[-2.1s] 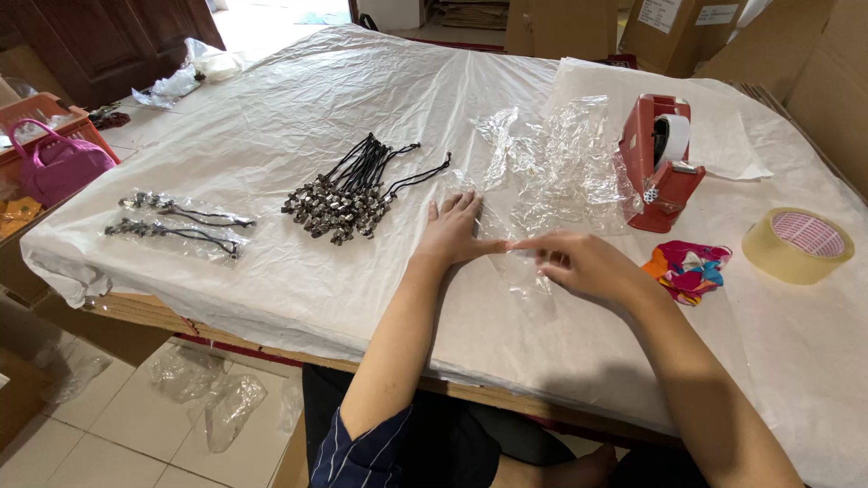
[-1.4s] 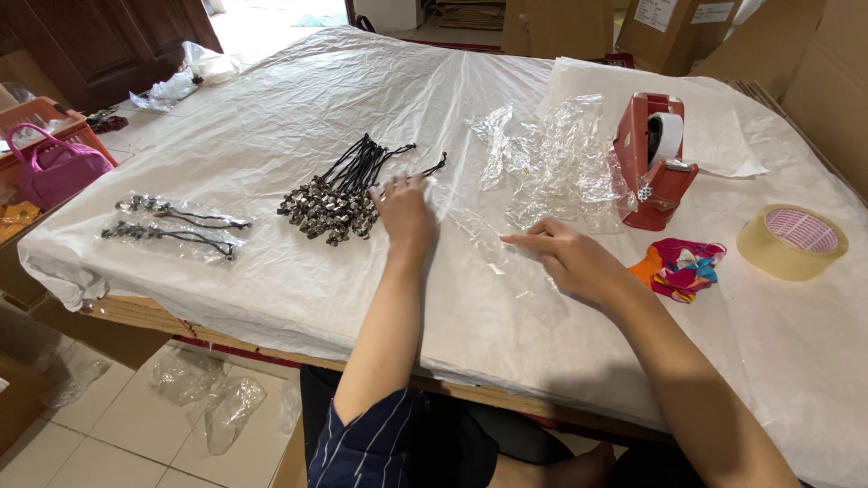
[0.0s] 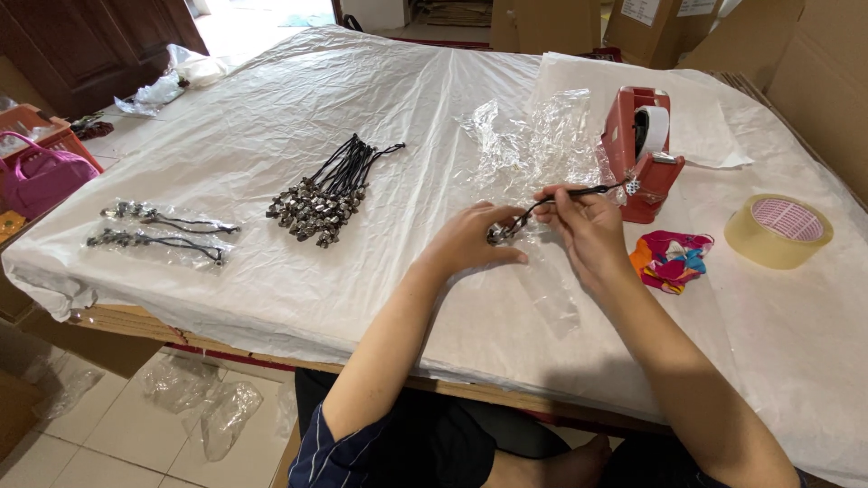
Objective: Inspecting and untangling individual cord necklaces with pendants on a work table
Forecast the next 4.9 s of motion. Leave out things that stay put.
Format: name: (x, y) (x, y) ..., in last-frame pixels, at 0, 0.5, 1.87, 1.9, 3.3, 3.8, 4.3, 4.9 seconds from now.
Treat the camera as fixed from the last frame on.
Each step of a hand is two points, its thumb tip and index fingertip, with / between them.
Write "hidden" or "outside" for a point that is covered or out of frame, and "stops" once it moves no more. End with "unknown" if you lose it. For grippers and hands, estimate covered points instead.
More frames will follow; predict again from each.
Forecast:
black cord necklace with metal beads: (534, 207) (583, 187) (508, 212) (512, 216) (538, 226) (647, 197) (645, 185) (595, 185)
long clear plastic sleeve: (542, 282) (542, 282) (542, 282) (542, 282) (542, 282) (616, 312) (613, 328) (455, 276)
left hand: (524, 261)/(525, 214) (516, 224)/(515, 206) (495, 180)/(485, 167) (502, 185)/(492, 170) (529, 211)/(520, 187) (573, 290)/(577, 268) (558, 334)/(574, 282) (451, 275)/(435, 232)
right hand: (560, 189)/(549, 187) (656, 158)/(639, 155) (526, 214)/(532, 187) (520, 217)/(526, 187) (518, 228)/(525, 199) (667, 157)/(663, 147) (643, 161)/(636, 153) (583, 181)/(576, 173)

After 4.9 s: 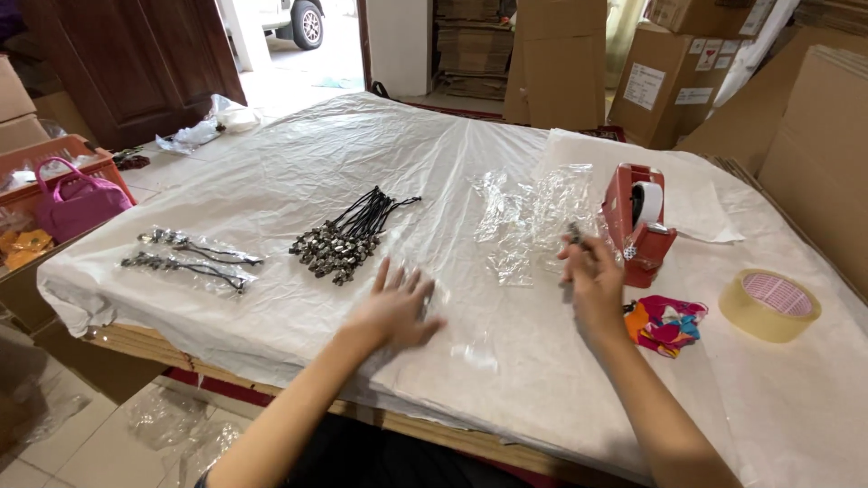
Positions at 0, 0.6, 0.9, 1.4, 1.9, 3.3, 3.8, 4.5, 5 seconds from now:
black cord necklace with metal beads: (580, 252) (527, 294) (539, 282) (533, 290) (535, 288) (537, 290) (512, 321) (522, 295) (522, 285)
long clear plastic sleeve: (448, 323) (464, 259) (477, 272) (477, 268) (484, 273) (507, 280) (488, 298) (476, 263) (482, 262)
left hand: (447, 326)/(436, 284) (476, 270)/(475, 259) (501, 325)/(485, 292) (479, 282)/(477, 279) (488, 284)/(477, 276) (505, 298)/(503, 278) (502, 275)/(511, 271) (458, 240)/(469, 251) (476, 243)/(494, 249)
right hand: (574, 248)/(568, 240) (503, 294)/(501, 290) (520, 276)/(511, 278) (513, 284)/(506, 281) (512, 283)/(512, 270) (510, 285)/(507, 276) (482, 324)/(479, 319) (503, 292)/(501, 284) (511, 286)/(509, 281)

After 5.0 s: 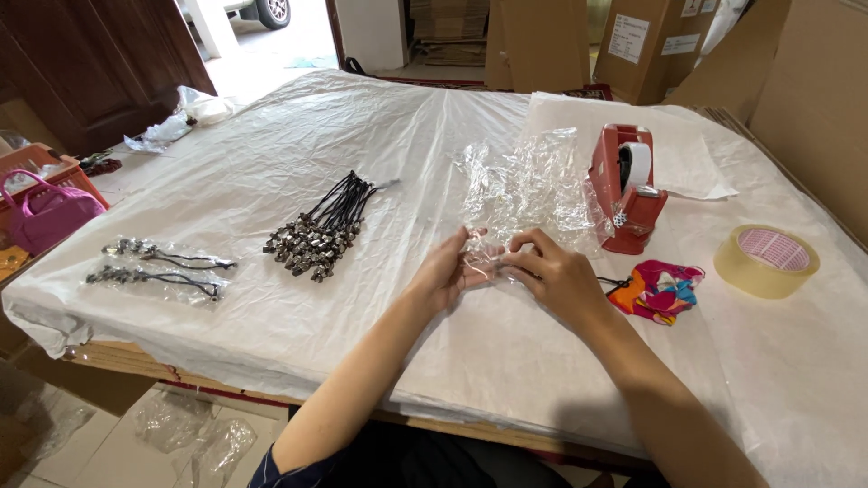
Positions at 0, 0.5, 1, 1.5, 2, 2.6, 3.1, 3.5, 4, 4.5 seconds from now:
black cord necklace with metal beads: (518, 266) (520, 272) (512, 271) (516, 268) (507, 266) (513, 256) (525, 264) (510, 260) (521, 257) (502, 245)
long clear plastic sleeve: (472, 247) (495, 260) (480, 252) (460, 223) (473, 232) (482, 239) (478, 234) (461, 217) (459, 225) (430, 208)
left hand: (466, 224)/(486, 228) (495, 258)/(497, 249) (466, 230)/(491, 242) (460, 233)/(495, 240) (467, 237)/(498, 240) (477, 243)/(493, 253) (486, 246)/(503, 256) (481, 239)/(500, 246) (479, 236)/(494, 240) (454, 227)/(469, 217)
right hand: (506, 267)/(504, 262) (508, 271)/(506, 269) (500, 278)/(496, 268) (503, 268)/(502, 260) (500, 275)/(492, 259) (504, 281)/(493, 262) (497, 265)/(501, 254) (502, 273)/(487, 257) (500, 263)/(497, 233) (516, 255)/(512, 243)

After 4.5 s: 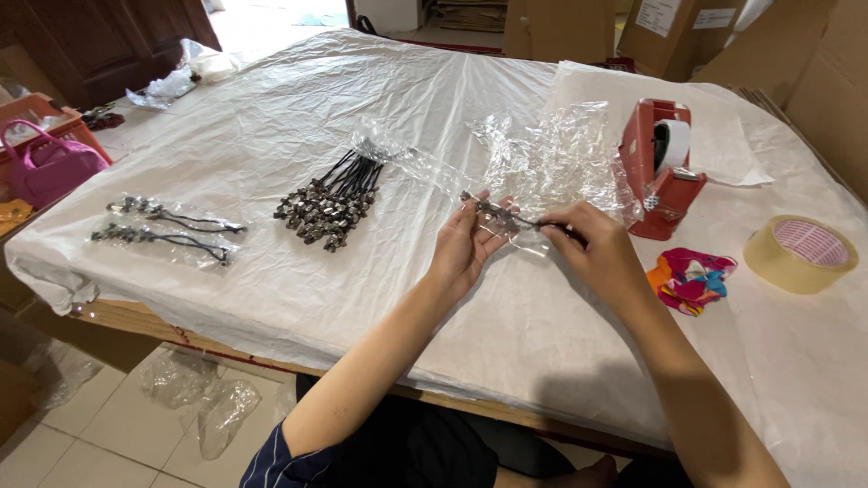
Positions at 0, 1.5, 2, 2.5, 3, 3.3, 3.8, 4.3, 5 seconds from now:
black cord necklace with metal beads: (523, 222) (516, 227) (507, 215) (550, 202) (665, 65) (682, 40) (618, 52) stops
long clear plastic sleeve: (448, 179) (425, 187) (406, 197) (476, 216) (585, 144) (595, 138) (568, 132) (571, 129) (573, 138)
left hand: (471, 200)/(488, 190) (480, 200)/(485, 188) (458, 194)/(459, 182) (480, 203)/(492, 190) (476, 205)/(479, 196) (512, 222)/(510, 210) (517, 225)/(517, 221) stops
right hand: (539, 234)/(536, 221) (554, 236)/(548, 225) (496, 277)/(489, 243) (573, 187)/(566, 191) (677, 36)/(669, 28) outside/(675, 18) (620, 32)/(619, 22) (627, 10)/(636, 15) (636, 13)/(649, 2)

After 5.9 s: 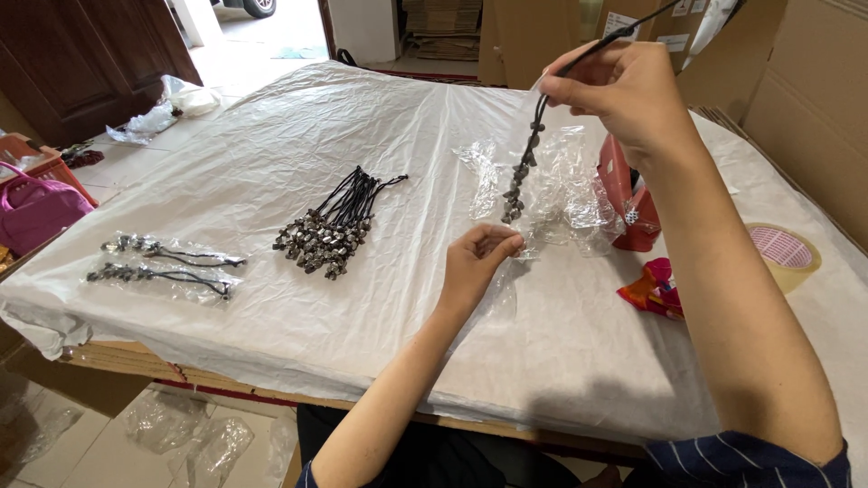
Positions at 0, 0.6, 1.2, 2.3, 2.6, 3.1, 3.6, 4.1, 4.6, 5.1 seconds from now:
black cord necklace with metal beads: (537, 122) (534, 116) (534, 139) (551, 152) (542, 170) (535, 183) (540, 179) (540, 182) (540, 186) (532, 177)
long clear plastic sleeve: (515, 201) (513, 202) (517, 217) (520, 227) (515, 241) stops
left hand: (520, 240)/(518, 238) (518, 239)/(513, 226) (512, 235)/(508, 217) (507, 231)/(508, 214) (510, 232)/(513, 226) (506, 231)/(508, 223) (505, 230)/(505, 222) (510, 233)/(509, 224) (514, 230)/(509, 223) (541, 154)/(529, 142)
right hand: (540, 83)/(548, 78) (547, 66)/(551, 57) (546, 79)/(547, 85) (569, 80)/(554, 86) (553, 107)/(540, 120) (552, 124)/(536, 122) (566, 111)/(561, 104) (583, 113)/(581, 103) (558, 149)/(565, 135) (539, 125)/(550, 102)

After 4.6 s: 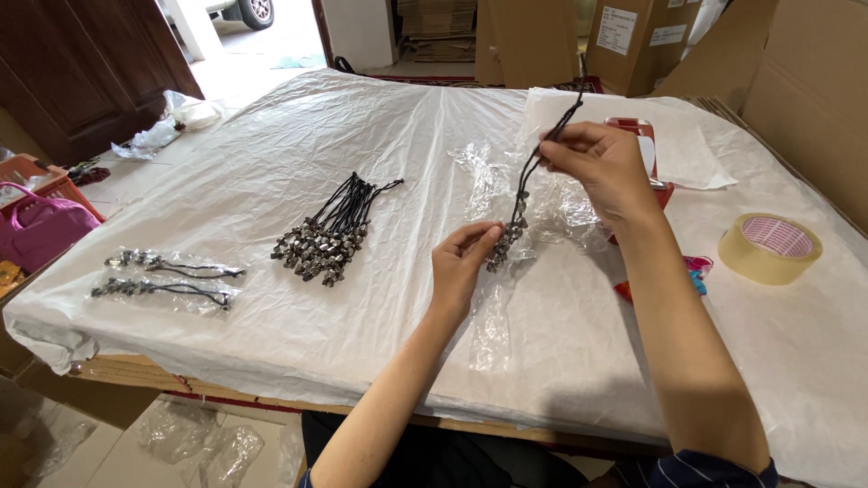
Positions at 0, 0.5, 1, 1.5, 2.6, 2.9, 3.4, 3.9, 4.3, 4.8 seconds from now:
black cord necklace with metal beads: (523, 184) (509, 177) (501, 160) (495, 163) (482, 166) (474, 167) (470, 171) (472, 183) (475, 198) (470, 192)
long clear plastic sleeve: (502, 247) (495, 243) (474, 229) (472, 232) (473, 227) (476, 231) (468, 229) (479, 234) (483, 245) (473, 238)
left hand: (500, 229)/(496, 222) (516, 154)/(505, 143) (488, 141)/(496, 127) (485, 137)/(484, 134) (471, 113)/(472, 114) (476, 116)/(475, 116) (455, 108)/(456, 111) (461, 123)/(466, 125) (469, 137)/(473, 139) (456, 121)/(461, 124)
right hand: (538, 148)/(546, 134) (513, 126)/(524, 104) (511, 113)/(537, 97) (544, 63)/(547, 48) (485, 180)/(492, 153) (474, 204)/(488, 191) (460, 232)/(460, 226) (475, 229)/(474, 225) (477, 223)/(478, 217) (479, 233)/(474, 213)

